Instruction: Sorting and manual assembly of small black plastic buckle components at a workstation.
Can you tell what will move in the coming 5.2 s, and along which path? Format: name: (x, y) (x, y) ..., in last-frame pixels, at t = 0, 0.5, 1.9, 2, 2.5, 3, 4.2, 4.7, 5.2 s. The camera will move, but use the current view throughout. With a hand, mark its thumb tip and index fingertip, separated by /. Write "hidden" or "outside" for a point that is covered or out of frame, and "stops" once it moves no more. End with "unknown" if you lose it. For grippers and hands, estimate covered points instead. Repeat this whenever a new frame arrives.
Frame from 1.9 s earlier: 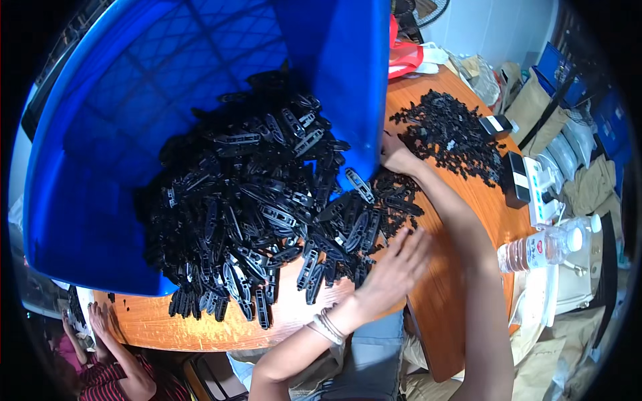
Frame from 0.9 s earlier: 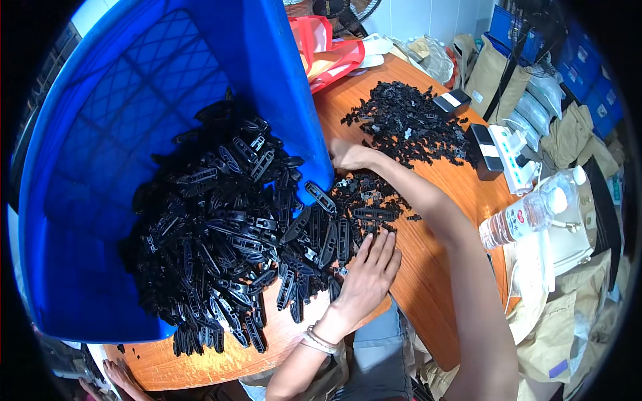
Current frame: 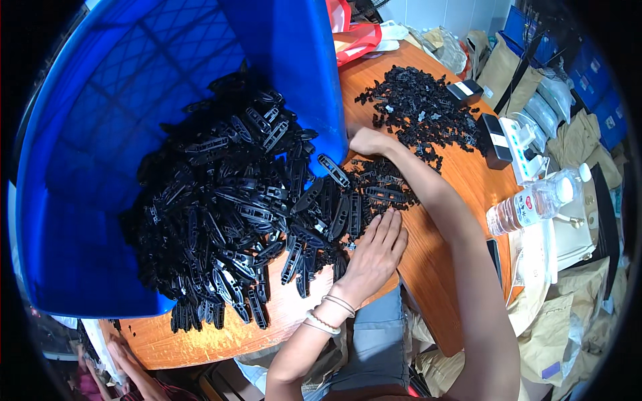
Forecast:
small heap of little black clips: (384, 186) (393, 198) (379, 208) (367, 207) (323, 227) (343, 236) stops
large heap of little black clips: (419, 107) (419, 107) (419, 107) (419, 107) (419, 107) (419, 107) (411, 111) (416, 118) (412, 124)
left hand: (397, 247)/(401, 227) (399, 242)/(403, 222) (399, 257)/(390, 235) (391, 256)/(383, 236) (343, 266)/(331, 250) (354, 284)/(356, 259) unknown
right hand: (333, 144)/(327, 137) (369, 170)/(363, 164) (386, 180)/(375, 184) (377, 183)/(368, 185) (329, 200)/(327, 190) (455, 108)/(462, 106) (460, 139)/(462, 138) (442, 63)/(442, 66) (419, 69)/(429, 84)

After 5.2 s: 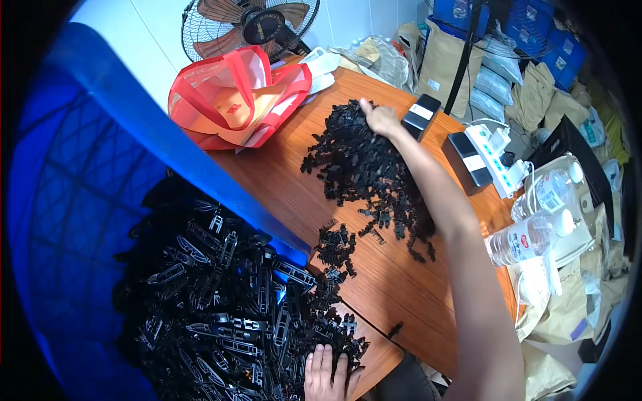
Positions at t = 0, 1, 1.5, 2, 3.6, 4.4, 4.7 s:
large heap of little black clips: (366, 165) (363, 190) (357, 206) (374, 216) (375, 244) (380, 242) (380, 245)
right hand: (358, 101)/(372, 111) (345, 136)/(348, 141) (293, 179)/(286, 177) (305, 224)/(291, 222) (320, 174)/(315, 168) (417, 143)/(413, 152) (413, 172)/(401, 176)

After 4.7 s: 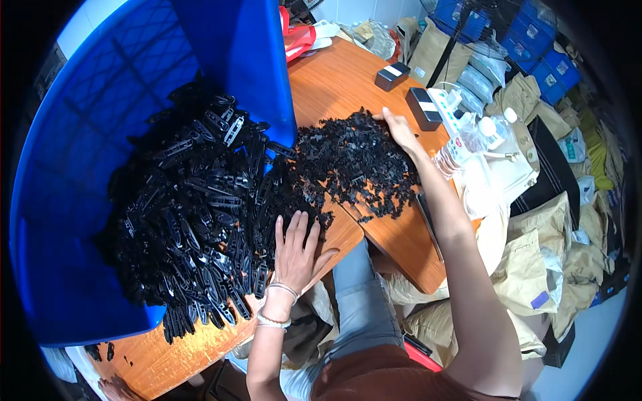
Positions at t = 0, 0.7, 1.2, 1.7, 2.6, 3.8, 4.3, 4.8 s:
large heap of little black clips: (356, 160) (358, 154) (358, 152) (363, 155) (356, 153) (337, 152) (340, 158) (334, 168)
left hand: (335, 251)/(318, 223) (387, 229)/(381, 194) unknown
right hand: (389, 107)/(380, 114) (408, 181)/(423, 161) (406, 174)/(413, 158) (408, 198)/(419, 177) (416, 146)/(402, 145) (402, 122)/(402, 116) (377, 166)/(375, 154) (300, 251)/(308, 249)

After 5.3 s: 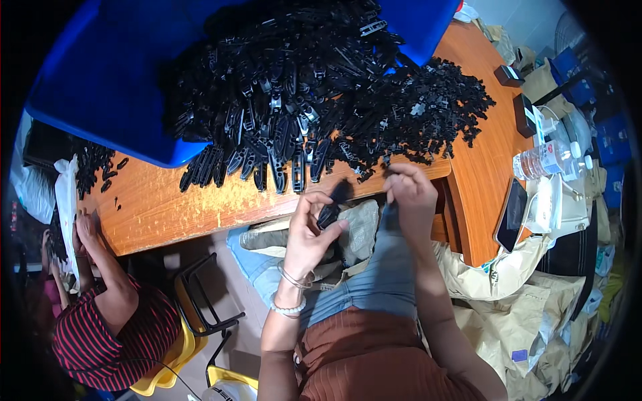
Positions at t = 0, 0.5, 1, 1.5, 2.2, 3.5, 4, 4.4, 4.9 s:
black oval buckle shell: (332, 208) (337, 228) (334, 236) hidden hidden hidden hidden hidden hidden
black oval buckle shell: (298, 170) (298, 170) (298, 170) (296, 167) (305, 217) hidden hidden hidden hidden
black oval buckle shell: hidden hidden hidden hidden (297, 168) (298, 160) (320, 191) (329, 210) (339, 215)
little black clip insert: (388, 172) (356, 225) (351, 233) hidden hidden hidden hidden hidden hidden
little black clip insert: hidden hidden hidden hidden (360, 174) (361, 173) (360, 178) (346, 205) (351, 219)
left hand: (345, 223)/(330, 201) (344, 236)/(341, 219) (339, 242)/(336, 234) (309, 184)/(301, 177) (318, 220)/(306, 207) (302, 176)/(296, 168) (316, 197)/(301, 175) (337, 218)/(332, 200) (346, 225)/(338, 193)
right hand: (391, 178)/(392, 170) (364, 224)/(364, 219) (351, 240)/(352, 226) (370, 193)/(367, 187) (386, 180)/(382, 174) (372, 173)/(370, 168) (369, 182)/(366, 174) (359, 205)/(356, 198) (359, 213)/(354, 203)

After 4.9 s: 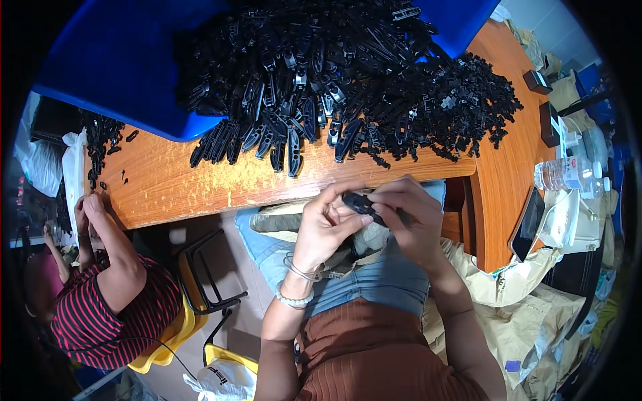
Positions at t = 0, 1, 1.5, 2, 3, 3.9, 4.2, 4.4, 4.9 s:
black oval buckle shell: (294, 152) (294, 152) (294, 152) (307, 173) (349, 213) (358, 218) (356, 215) (358, 221) (355, 223)
little black clip insert: (381, 160) (381, 160) (381, 160) (379, 171) (369, 209) (377, 215) (374, 211) (375, 219) (371, 219)
left hand: (365, 216)/(360, 181) (365, 220)/(362, 207) (312, 180)/(306, 176) (307, 180)/(305, 172) (362, 218)/(357, 198) (365, 223)/(365, 205) (363, 224)/(363, 205) (359, 228)/(364, 215) (358, 228)/(358, 218)
right hand: (381, 204)/(377, 194) (382, 220)/(382, 200) (382, 204)/(376, 195) (383, 169)/(379, 162) (382, 208)/(378, 201) (388, 211)/(387, 206) (385, 213)/(385, 206) (375, 228)/(373, 210) (369, 229)/(366, 212)

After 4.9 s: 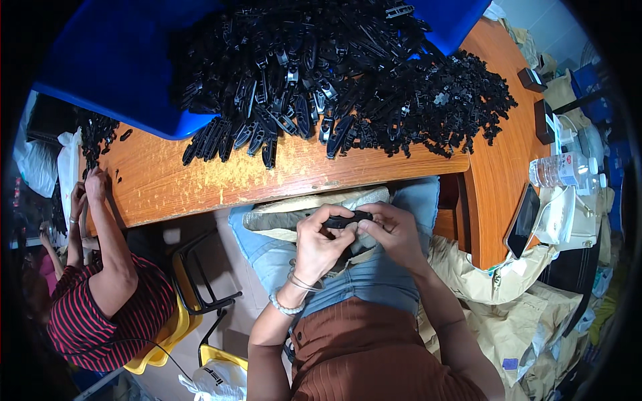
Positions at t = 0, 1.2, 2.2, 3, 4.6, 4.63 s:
black oval buckle shell: (339, 137) (318, 152) (349, 204) hidden hidden hidden
black oval buckle shell: hidden hidden (324, 128) (328, 129) (322, 200) (322, 200)
little black clip insert: hidden (407, 158) (367, 201) hidden hidden hidden
little black clip insert: hidden hidden (345, 153) (344, 158) (338, 198) (338, 197)
left hand: (350, 226)/(350, 215) (320, 167)/(305, 160) (350, 214)/(348, 203) (328, 143)/(316, 143) (326, 208)/(323, 188) (327, 208)/(324, 188)
right hand: (362, 226)/(358, 210) (421, 162)/(411, 152) (368, 211)/(366, 193) (345, 160)/(350, 155) (345, 195)/(342, 186) (347, 194)/(345, 186)

